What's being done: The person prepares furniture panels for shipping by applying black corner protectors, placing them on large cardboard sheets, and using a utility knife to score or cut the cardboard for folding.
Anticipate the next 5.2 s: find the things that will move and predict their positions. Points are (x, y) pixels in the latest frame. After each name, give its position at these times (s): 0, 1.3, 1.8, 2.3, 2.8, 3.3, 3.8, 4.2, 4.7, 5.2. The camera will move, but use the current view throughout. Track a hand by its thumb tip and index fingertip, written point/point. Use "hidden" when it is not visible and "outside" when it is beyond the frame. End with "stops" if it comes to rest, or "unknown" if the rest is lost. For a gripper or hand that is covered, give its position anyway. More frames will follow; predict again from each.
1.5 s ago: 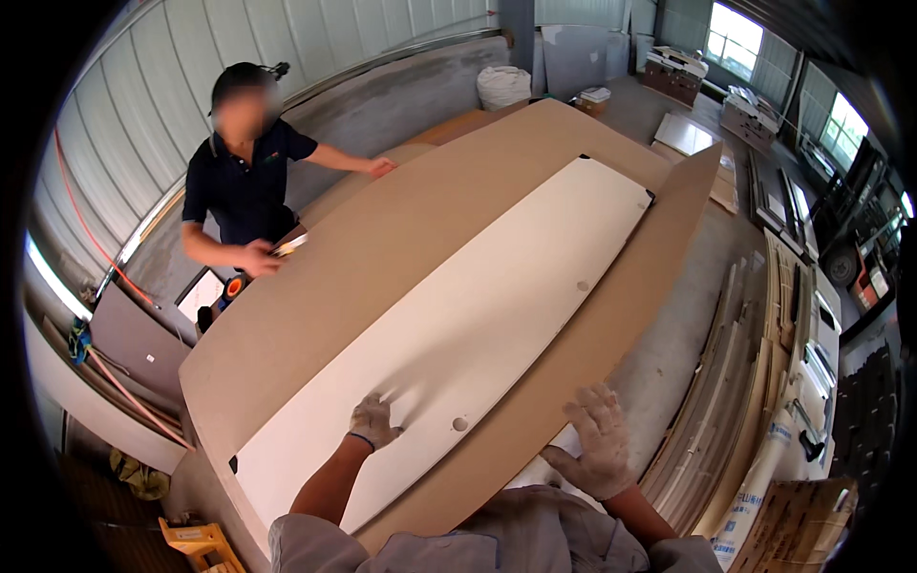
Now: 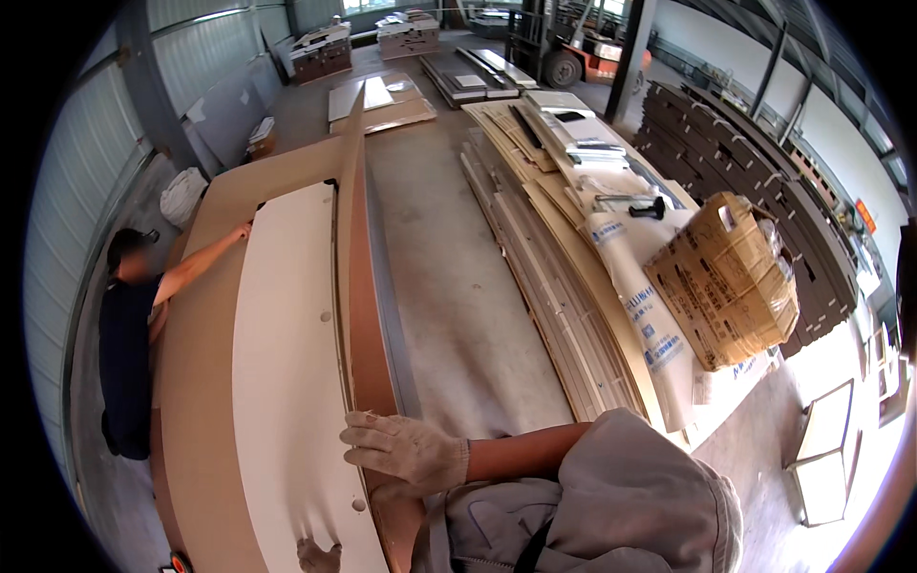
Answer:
large brown cardboard sheet: (265, 365) (274, 346) (236, 388) (219, 442) (220, 448) (221, 442) (230, 475) (259, 554) (257, 571) (262, 565)
left hand: (339, 549)/(308, 541) (351, 552)/(328, 543) (361, 547)/(335, 543) (358, 545)/(339, 541) (360, 547)/(336, 542) (361, 545)/(333, 541) (358, 543)/(334, 541) outside unknown
right hand: (383, 493)/(352, 453) (411, 480)/(381, 454) (409, 478)/(375, 451) (407, 474)/(378, 447) (408, 474)/(379, 448) (408, 474)/(378, 448) (426, 469)/(397, 449) (428, 458)/(403, 442) (405, 455)/(378, 442) (409, 453)/(380, 435)

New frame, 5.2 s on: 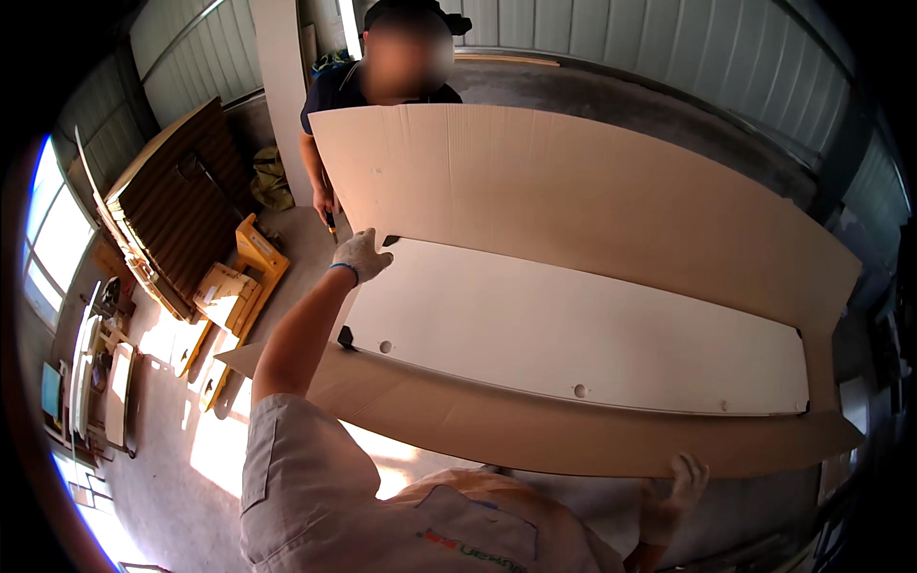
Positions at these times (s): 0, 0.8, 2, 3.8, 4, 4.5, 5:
large brown cardboard sheet: (580, 286) (548, 358) (530, 366) (808, 412) (834, 404) (822, 340) (808, 340)
yellow and black utility knife: hidden hidden hidden (825, 467) (824, 448) (820, 362) (798, 313)
left hand: (386, 256)/(369, 241) (317, 283)/(305, 269) (299, 268)/(279, 261) (788, 434)/(791, 418) (811, 368)/(815, 352) (802, 291)/(803, 266) (779, 338)/(773, 319)
right hand: (649, 478)/(677, 462) (654, 478)/(678, 458) (644, 478)/(668, 465) (818, 471)/(816, 471) (819, 453)/(815, 457) (819, 369)/(816, 372) (796, 322)/(799, 316)

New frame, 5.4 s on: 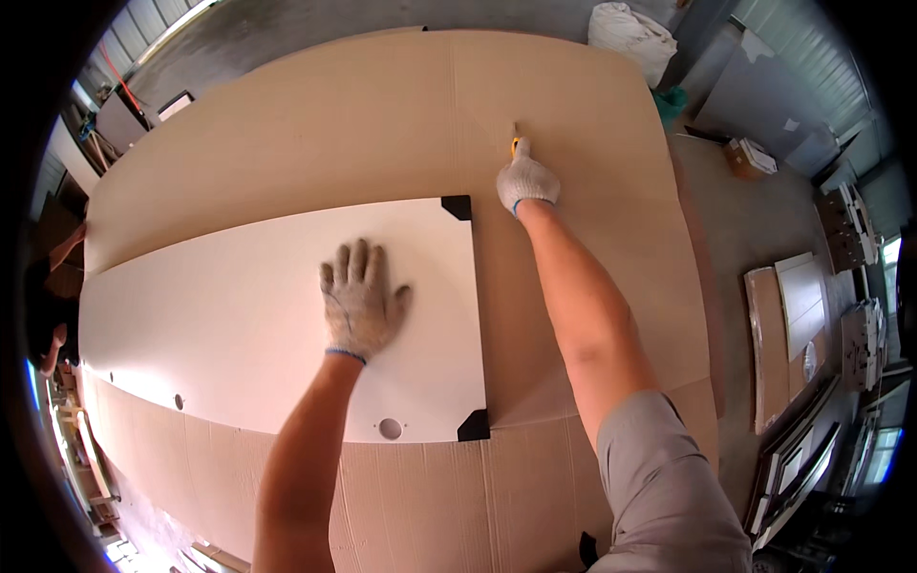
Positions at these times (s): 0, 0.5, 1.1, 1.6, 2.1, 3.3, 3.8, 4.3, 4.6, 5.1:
large brown cardboard sheet: (351, 272) (351, 272) (309, 394) (311, 424) (316, 358) (297, 231) stops
yellow and black utility knife: (516, 148) (523, 183) (540, 469) outside (701, 468) (628, 101) (502, 125) (494, 114) (519, 1) (634, 69)
brown cardboard offcut: hidden hidden hidden (616, 380) (616, 380) (612, 251) (585, 228) (585, 228) (585, 228) (608, 215)
left hand: (399, 290)/(374, 247) outside (435, 564)/(448, 562) outside/(447, 570) (525, 520)/(509, 504) (547, 343)/(526, 359) (553, 260)/(525, 287) (543, 261)/(517, 278) (541, 261)/(516, 278) (604, 275)/(594, 288)
right hand: (513, 169)/(527, 145) (523, 199)/(532, 186) (538, 489)/(548, 463) outside (700, 484)/(698, 479) (645, 105)/(631, 97) (504, 104)/(500, 109) (492, 91)/(491, 95) outside/(521, 1) (639, 72)/(640, 75)

